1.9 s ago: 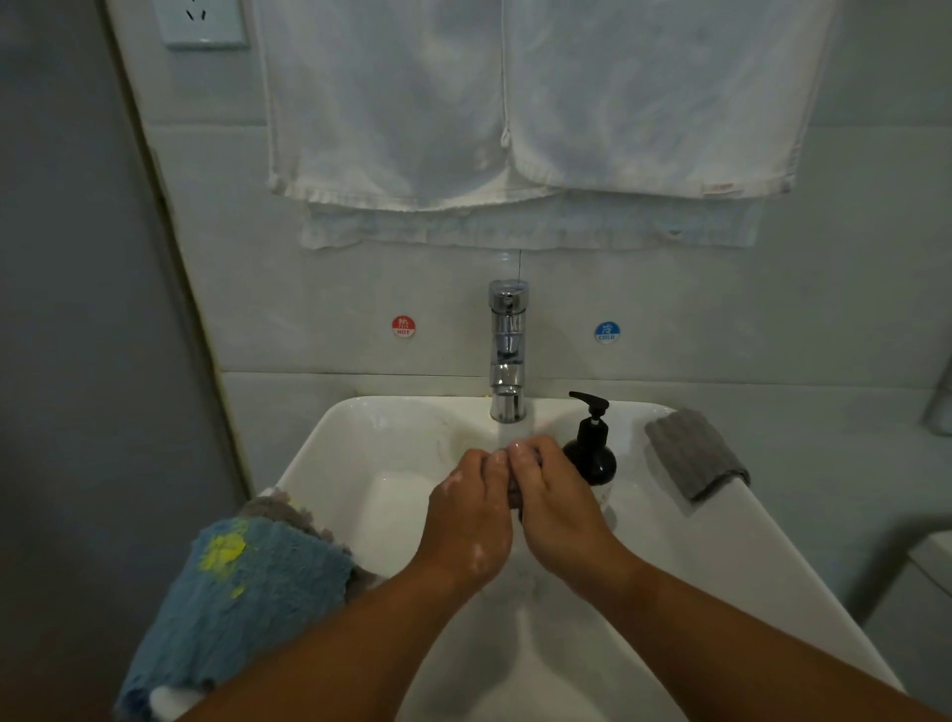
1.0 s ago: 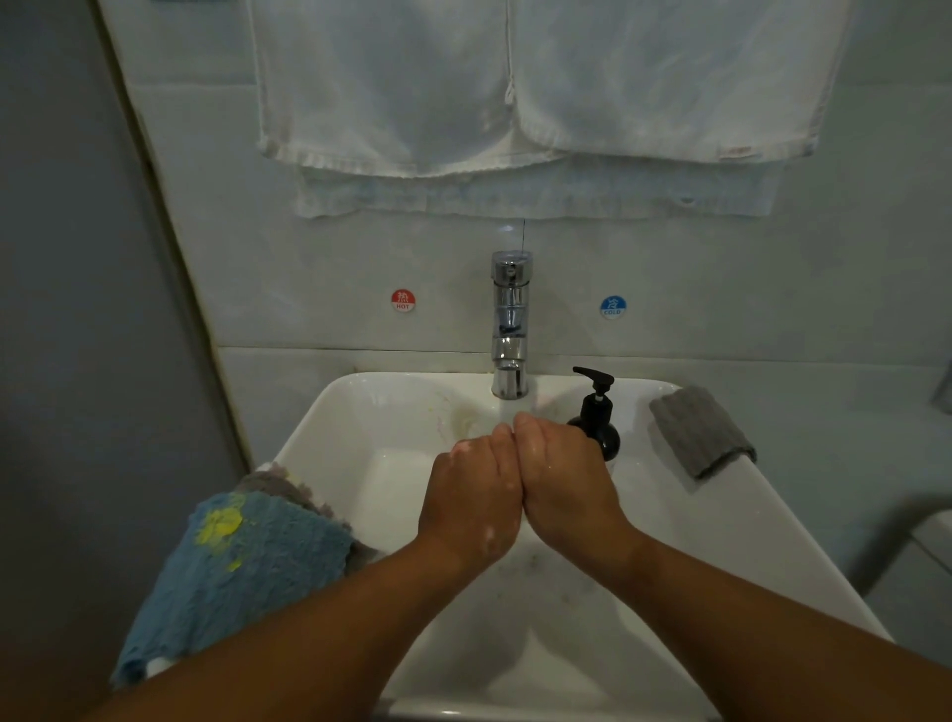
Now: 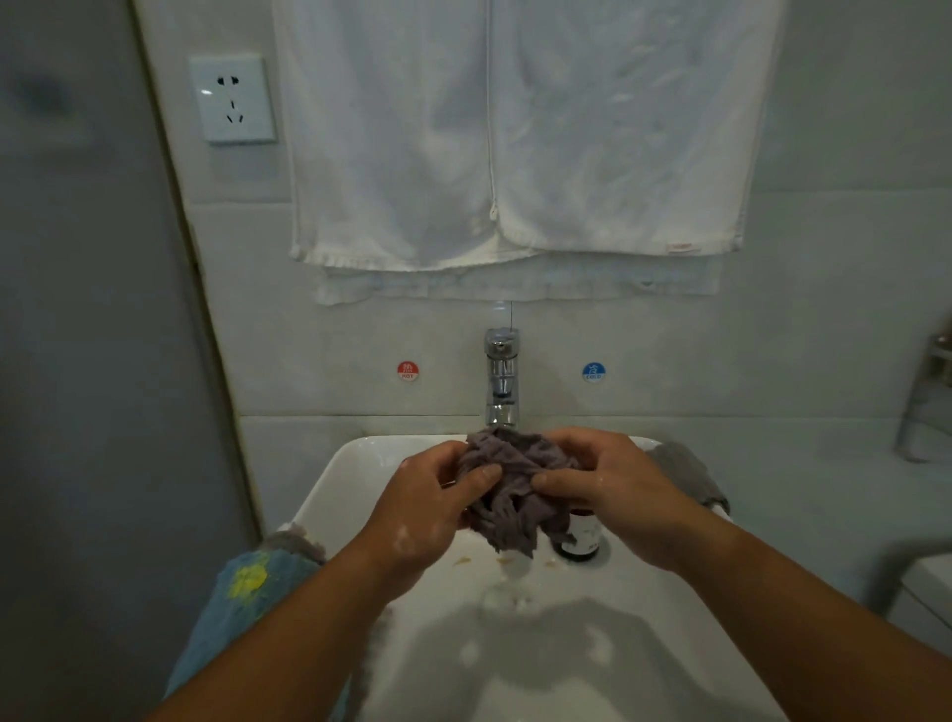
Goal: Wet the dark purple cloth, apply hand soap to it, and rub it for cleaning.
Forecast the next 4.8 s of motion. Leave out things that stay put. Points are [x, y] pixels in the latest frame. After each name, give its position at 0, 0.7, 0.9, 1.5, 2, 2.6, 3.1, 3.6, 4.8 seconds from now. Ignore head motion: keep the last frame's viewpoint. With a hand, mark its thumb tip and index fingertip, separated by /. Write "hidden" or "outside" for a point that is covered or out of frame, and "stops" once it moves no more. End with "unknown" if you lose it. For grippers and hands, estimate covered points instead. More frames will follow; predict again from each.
dark purple cloth: [513, 488] [515, 501] [518, 510] [504, 487] [510, 501] [509, 491] [507, 491] [508, 497] [507, 557]
left hand: [490, 462]/[496, 450] [453, 468]/[470, 471] [444, 471]/[464, 479] [418, 438]/[431, 442] [422, 455]/[428, 467] [410, 430]/[419, 446] [401, 424]/[417, 438] [387, 422]/[404, 452] [474, 467]/[482, 488]
right hand: [534, 479]/[524, 452] [561, 455]/[549, 456] [571, 452]/[565, 469] [576, 431]/[567, 446] [590, 450]/[582, 457] [584, 450]/[592, 459] [586, 464]/[592, 458] [598, 425]/[601, 432] [508, 486]/[507, 487]

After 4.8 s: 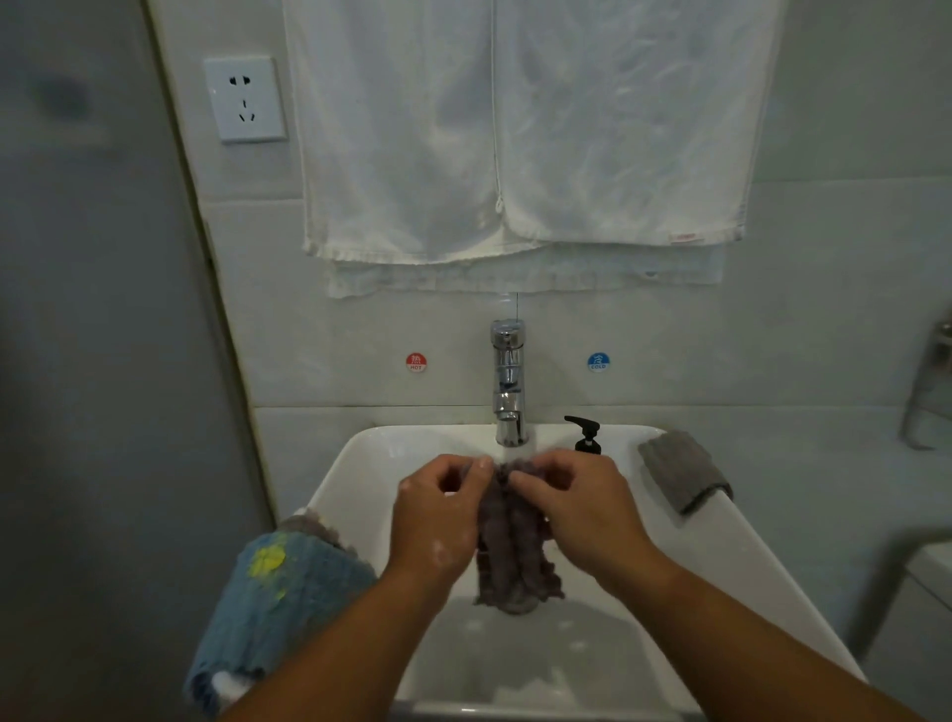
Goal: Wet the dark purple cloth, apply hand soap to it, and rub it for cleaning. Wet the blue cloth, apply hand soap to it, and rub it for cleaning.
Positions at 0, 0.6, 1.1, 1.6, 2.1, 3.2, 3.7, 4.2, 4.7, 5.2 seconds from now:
dark purple cloth: [515, 539] [524, 514] [543, 513] [683, 551] [711, 495] [689, 474] stops
blue cloth: [271, 603] [271, 603] [271, 603] [271, 603] [271, 603] [271, 603] [333, 610] [332, 611] [307, 581] [496, 616]
left hand: [482, 453]/[490, 473] [467, 477]/[466, 452] [489, 444]/[504, 454] [610, 459]/[621, 482] [654, 433]/[645, 450] [454, 549]/[442, 530] [242, 558]/[271, 536] [239, 564]/[250, 550] [218, 514]/[215, 516] [458, 549]/[456, 539]
right hand: [515, 471]/[514, 472] [535, 458]/[525, 455] [580, 438]/[561, 443] [682, 462]/[684, 481] [720, 442]/[720, 452] [554, 615]/[544, 576] [321, 571]/[329, 542] [322, 570]/[335, 562] [331, 528]/[333, 527] [567, 563]/[558, 558]

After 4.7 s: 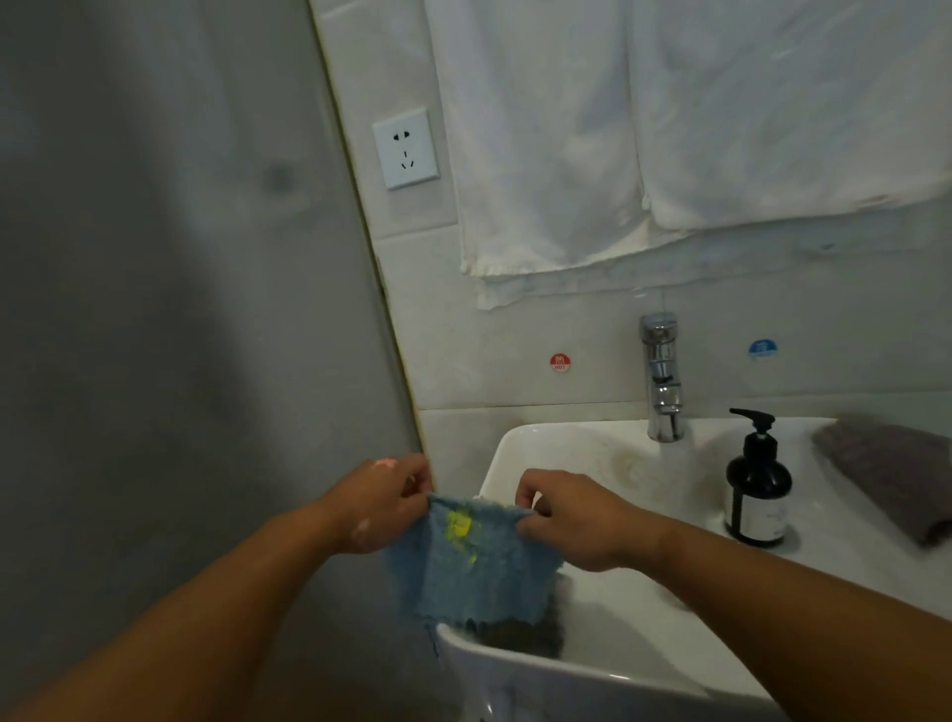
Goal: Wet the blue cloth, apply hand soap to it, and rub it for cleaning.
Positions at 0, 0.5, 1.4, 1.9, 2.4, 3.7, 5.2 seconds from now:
blue cloth: [476, 563] [686, 608] [704, 622] [701, 617] stops
left hand: [421, 496]/[422, 497] [632, 538]/[629, 528] [651, 607]/[641, 573] [643, 601]/[642, 559] [642, 592]/[637, 550] [638, 599]/[633, 553] [635, 599]/[631, 554]
right hand: [513, 512]/[515, 512] [755, 559]/[744, 553] [650, 352]/[659, 309] [654, 316]/[652, 312] [652, 302]/[650, 305] [653, 303]/[651, 306] [653, 313]/[653, 311]

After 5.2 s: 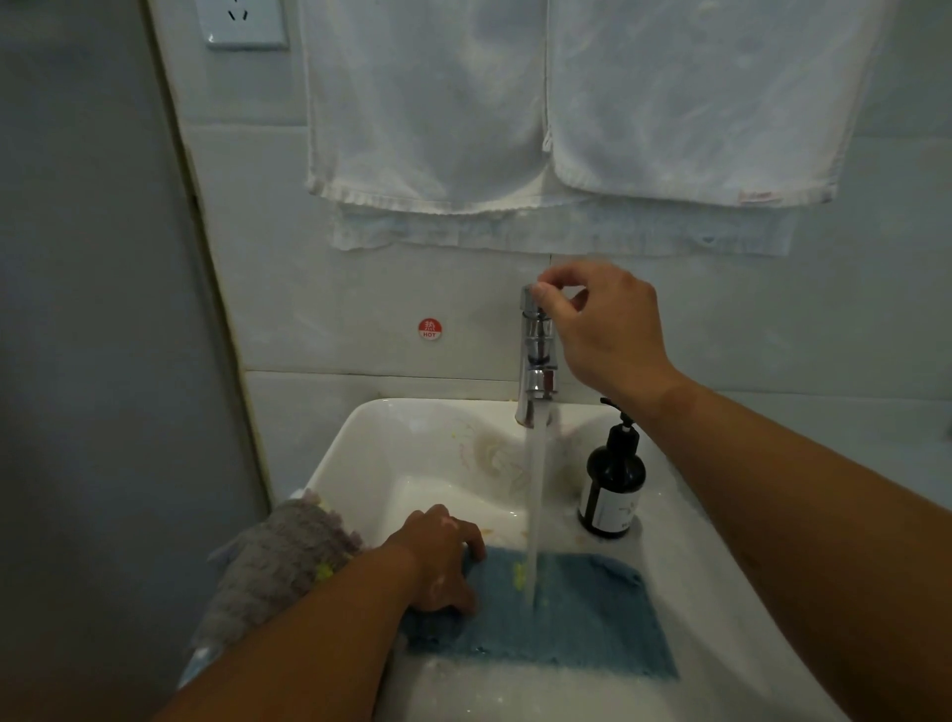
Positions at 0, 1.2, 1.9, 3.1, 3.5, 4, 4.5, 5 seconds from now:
blue cloth: [541, 610] [535, 609] [534, 612] [530, 609] [530, 610] [529, 611] [528, 616] [536, 514]
black soap pump bottle: [613, 476] [614, 486] [633, 594] [602, 480] [608, 485] [619, 456] stops
left hand: [479, 603]/[482, 549] [480, 604]/[481, 552] [481, 606]/[480, 552] [482, 605]/[482, 552] [481, 608]/[482, 554] [475, 611]/[477, 549] [473, 587]/[467, 572] [512, 454]/[522, 470]
right hand: [538, 280]/[538, 279] [585, 494]/[596, 451] [586, 603]/[536, 488] [564, 485]/[589, 417] [583, 519]/[622, 443] [593, 602]/[591, 536] [591, 581]/[593, 587] [549, 461]/[545, 466]

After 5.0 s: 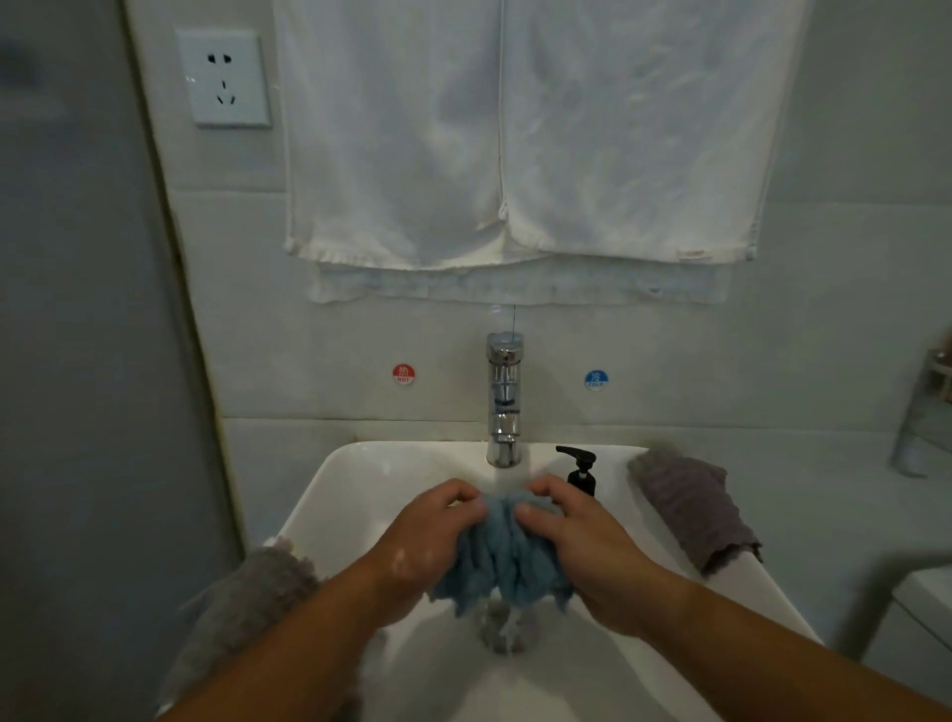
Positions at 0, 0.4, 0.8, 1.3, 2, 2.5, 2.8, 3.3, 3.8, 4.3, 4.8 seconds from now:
blue cloth: [501, 554] [514, 540] [527, 541] [526, 561] [541, 575] [519, 582] [530, 586] [517, 572] [527, 562] [531, 566] [511, 568]
left hand: [478, 495]/[488, 510] [485, 470]/[498, 491] [502, 477]/[515, 498] [502, 483]/[511, 500] [519, 495]/[529, 514] [494, 494]/[502, 509] [518, 516]/[526, 530] [483, 497]/[487, 510] [500, 503]/[510, 521] [514, 508]/[520, 524] [482, 502]/[487, 510]
right hand: [513, 501]/[510, 506] [515, 472]/[505, 483] [529, 467]/[518, 485] [524, 492]/[512, 516] [533, 495]/[523, 511] [522, 532]/[513, 561] [534, 520]/[526, 543] [517, 519]/[514, 544] [531, 493]/[523, 508] [536, 510]/[528, 535] [512, 525]/[514, 557]

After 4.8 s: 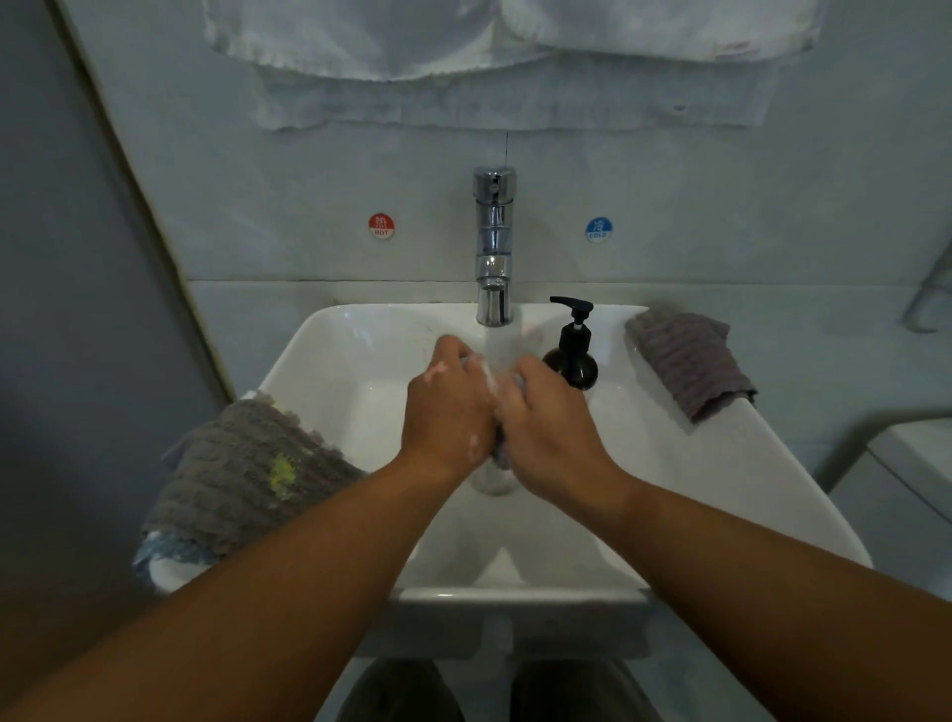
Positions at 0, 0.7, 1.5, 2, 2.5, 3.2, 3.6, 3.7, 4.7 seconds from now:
blue cloth: [498, 414] [517, 406] [514, 400] [497, 399] [513, 416] [500, 411] [504, 404] [525, 417] [499, 410]
left hand: [468, 352]/[473, 361] [494, 347]/[505, 361] [492, 342]/[502, 353] [468, 344]/[482, 361] [495, 360]/[511, 379] [479, 361]/[491, 381] [490, 360]/[500, 384] [504, 361]/[520, 383] [465, 332]/[476, 348]
right hand: [500, 372]/[501, 402] [529, 353]/[521, 377] [522, 355]/[515, 377] [502, 343]/[497, 361] [528, 331]/[522, 345] [505, 339]/[499, 355] [510, 336]/[506, 352] [538, 342]/[532, 357] [506, 359]/[499, 382]

